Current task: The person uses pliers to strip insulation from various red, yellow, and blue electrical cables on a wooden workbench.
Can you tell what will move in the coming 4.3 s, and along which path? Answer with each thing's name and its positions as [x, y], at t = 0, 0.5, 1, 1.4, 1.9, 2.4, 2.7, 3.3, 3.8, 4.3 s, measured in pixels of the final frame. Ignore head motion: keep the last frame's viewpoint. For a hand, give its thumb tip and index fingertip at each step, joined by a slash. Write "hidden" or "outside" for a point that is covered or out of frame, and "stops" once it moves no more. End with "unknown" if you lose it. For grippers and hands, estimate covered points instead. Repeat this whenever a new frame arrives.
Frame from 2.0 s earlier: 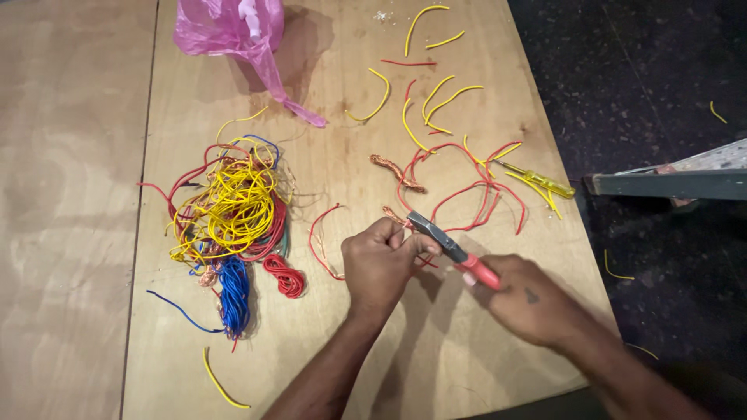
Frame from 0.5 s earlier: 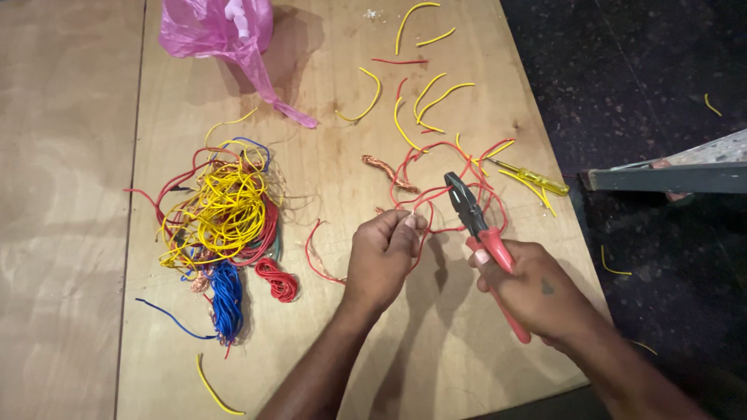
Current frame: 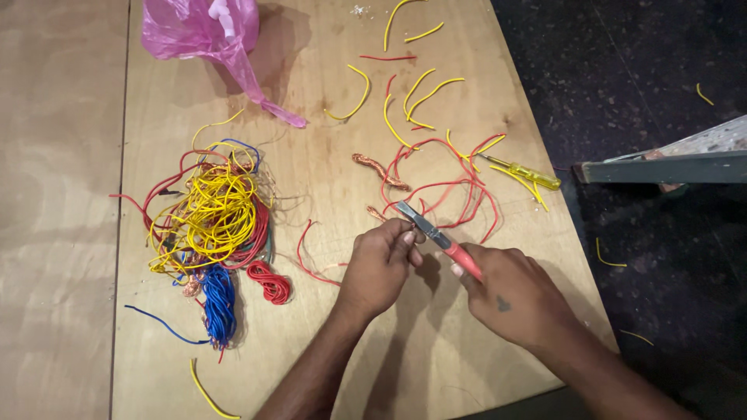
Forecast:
red-handled pliers: [453, 250] [450, 254] [447, 267] [454, 251] [439, 245] [437, 245] [449, 249] [442, 257] [448, 262] [450, 247]
short red wire with bared copper ends: [414, 231] [405, 239] [409, 239] [409, 228] [337, 230] [384, 219] [389, 225] [380, 233] [385, 231] [378, 226]
left hand: [411, 234]/[420, 240] [425, 248]/[399, 261] [430, 255]/[395, 267] [432, 242]/[402, 247] [382, 207]/[358, 151] [403, 234]/[393, 157] [429, 257]/[389, 172] [422, 246]/[397, 188] [429, 245]/[403, 211] [411, 225]/[415, 235]
right hand: [464, 278]/[459, 261] [453, 282]/[470, 290] [434, 288]/[429, 295] [441, 275]/[433, 274] [429, 263]/[421, 274] [436, 263]/[439, 266] [456, 278]/[458, 279] [434, 278]/[433, 278] [434, 281]/[431, 288] [444, 271]/[444, 275]

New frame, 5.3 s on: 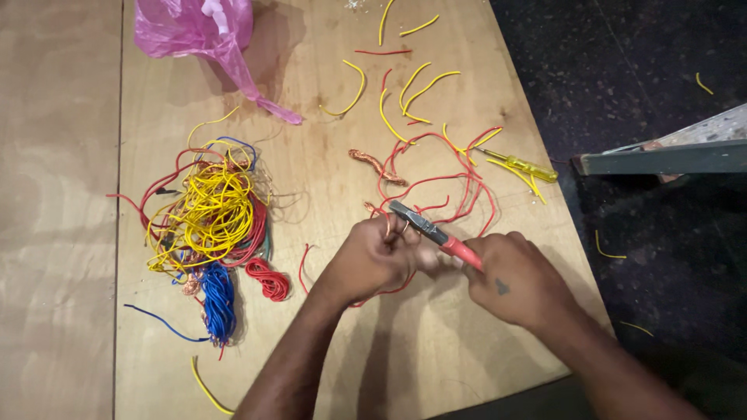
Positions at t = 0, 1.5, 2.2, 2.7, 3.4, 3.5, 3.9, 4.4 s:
red-handled pliers: [452, 245] [461, 265] [468, 234] [461, 262] [435, 277] [432, 278] [434, 284] [435, 294]
short red wire with bared copper ends: [389, 225] [402, 238] [372, 200] [352, 184] [351, 174] [358, 176] [391, 190] [406, 201]
curved piece of red insulation: hidden [445, 220] [507, 209] stops
left hand: [421, 236]/[421, 246] [446, 241]/[410, 264] [362, 187]/[395, 193] [339, 176]/[364, 151] [339, 163]/[369, 138] [347, 164]/[380, 140] [389, 178]/[419, 157] [395, 188]/[425, 164]
right hand: [473, 267]/[472, 263] [444, 269]/[437, 282] [457, 243]/[446, 251] [464, 287]/[477, 272] [454, 306]/[451, 264] [443, 309]/[444, 266] [437, 284]/[443, 267] [419, 214]/[419, 201]

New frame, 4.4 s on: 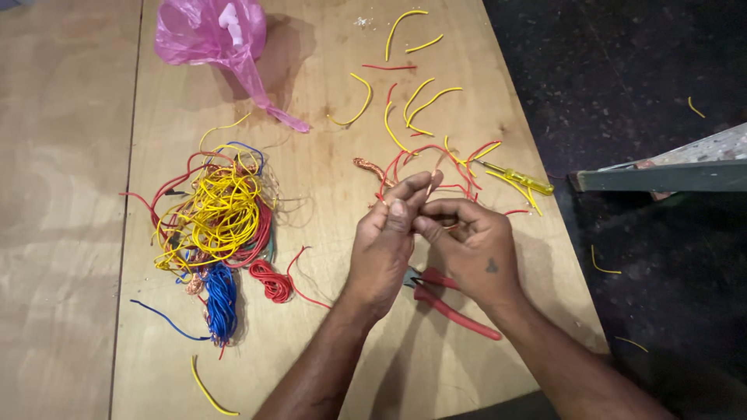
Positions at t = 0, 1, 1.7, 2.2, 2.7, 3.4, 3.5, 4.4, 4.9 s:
red-handled pliers: [441, 296] [441, 296] [441, 296] [441, 296] [441, 296] [441, 296] [432, 294] [422, 268] [418, 261]
short red wire with bared copper ends: [409, 210] [486, 212] [400, 244] [384, 257] [414, 253] [385, 263] [380, 253] [366, 249] [373, 247]
left hand: [398, 197]/[427, 174] [414, 348]/[399, 285] [399, 227]/[403, 230] [376, 202]/[377, 205] [309, 196]/[314, 202] [384, 236]/[387, 231] [382, 237]/[384, 228] [362, 215]/[371, 221] [366, 219]/[375, 223]
right hand: [420, 222]/[421, 211] [490, 177]/[483, 180] [415, 250]/[406, 247] [413, 300]/[405, 300] [414, 279]/[414, 284] [432, 283]/[447, 275] [424, 307]/[442, 280] [425, 296]/[411, 284] [435, 286]/[430, 264]

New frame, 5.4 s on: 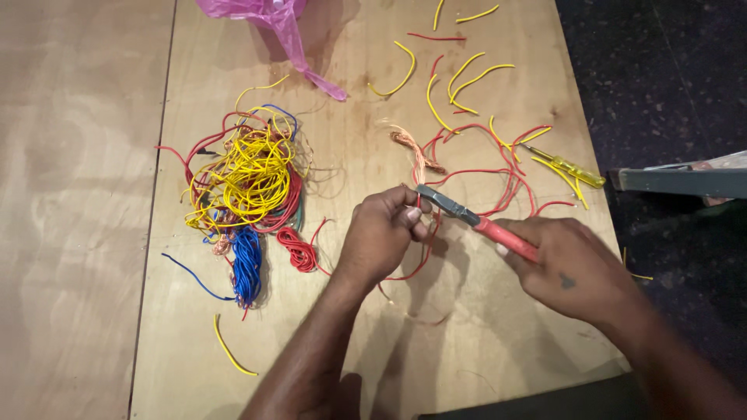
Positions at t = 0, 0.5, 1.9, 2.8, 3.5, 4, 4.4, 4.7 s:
red-handled pliers: [486, 226] [477, 226] [475, 226] [478, 232] [471, 237] [533, 173] [492, 226] [476, 238]
short red wire with bared copper ends: [418, 216] [410, 234] [414, 235] [416, 230] [417, 232] [466, 275] [417, 235] [416, 233]
left hand: [415, 212]/[422, 215] [414, 202]/[429, 203] [417, 202]/[430, 209] [422, 207]/[433, 216] [424, 205]/[434, 211] [474, 269]/[470, 265] [421, 214]/[433, 224] [419, 209]/[429, 225]
right hand: [498, 253]/[500, 246] [480, 253]/[479, 244] [477, 251]/[478, 246] [468, 257]/[472, 248] [462, 261]/[460, 256] [508, 178]/[508, 193] [487, 253]/[474, 248] [468, 261]/[470, 262]

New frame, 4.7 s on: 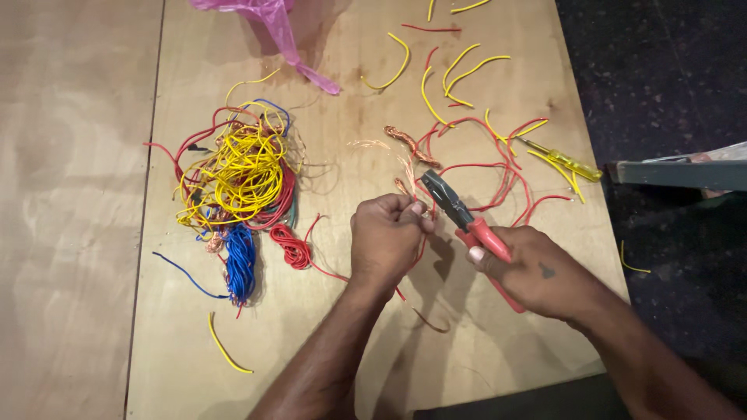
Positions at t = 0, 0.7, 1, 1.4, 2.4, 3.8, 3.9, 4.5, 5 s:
red-handled pliers: [476, 231] [473, 229] [471, 232] [468, 236] [457, 240] [495, 191] [496, 190] [530, 171] [562, 164]
short red wire with bared copper ends: [414, 228] [414, 227] [414, 228] [412, 226] [411, 220] [458, 240] [460, 241] [478, 252] [474, 302]
left hand: [418, 203]/[427, 219] [417, 204]/[424, 217] [415, 202]/[424, 214] [415, 201]/[423, 213] [414, 199]/[416, 213] [460, 229]/[461, 251] [462, 232]/[463, 255] [482, 249]/[480, 274] [469, 342]/[462, 347]
right hand: [467, 255]/[469, 256] [472, 252]/[473, 245] [461, 252]/[459, 239] [454, 251]/[451, 246] [444, 255]/[437, 258] [478, 210]/[470, 194] [480, 202]/[472, 194] [511, 188]/[505, 184] [545, 173]/[537, 178]

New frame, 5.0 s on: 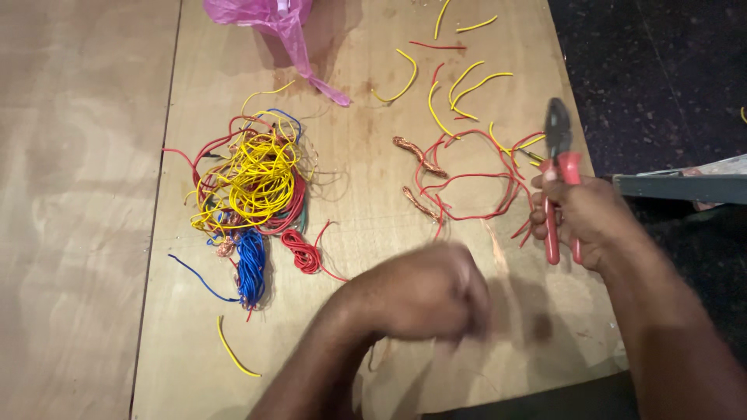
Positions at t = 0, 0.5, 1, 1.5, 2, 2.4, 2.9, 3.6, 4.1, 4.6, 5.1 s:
red-handled pliers: [561, 173] [507, 217] [490, 214] [509, 214] [510, 218] [560, 191] [558, 198] [560, 196] [529, 212] [529, 199] [444, 287]
short red wire with bared copper ends: [481, 303] [364, 204] [383, 195] [391, 192] [436, 278] [412, 240] [392, 231] [317, 162] [336, 184] [376, 185] [329, 147]
long red wire: [342, 278] [342, 278] [342, 278] [342, 278] [342, 278] [342, 278] [382, 246] [358, 164] [358, 193] [351, 191] [350, 170]
left hand: [477, 342]/[469, 347] [377, 186]/[385, 188] [391, 182]/[398, 186] [400, 179]/[406, 185] [447, 259]/[449, 269] [435, 243]/[416, 245] [405, 234]/[394, 238] [364, 164]/[358, 176] [365, 169]/[366, 168] [386, 197]/[391, 187] [327, 123]/[339, 108]
right hand: [546, 182]/[538, 187] [494, 244]/[492, 245] [480, 230]/[483, 240] [494, 228]/[512, 249] [501, 237]/[508, 249] [534, 222]/[548, 239] [525, 216]/[532, 222] [524, 211]/[531, 218] [501, 229]/[511, 238] [508, 208]/[507, 204] [464, 297]/[446, 266]

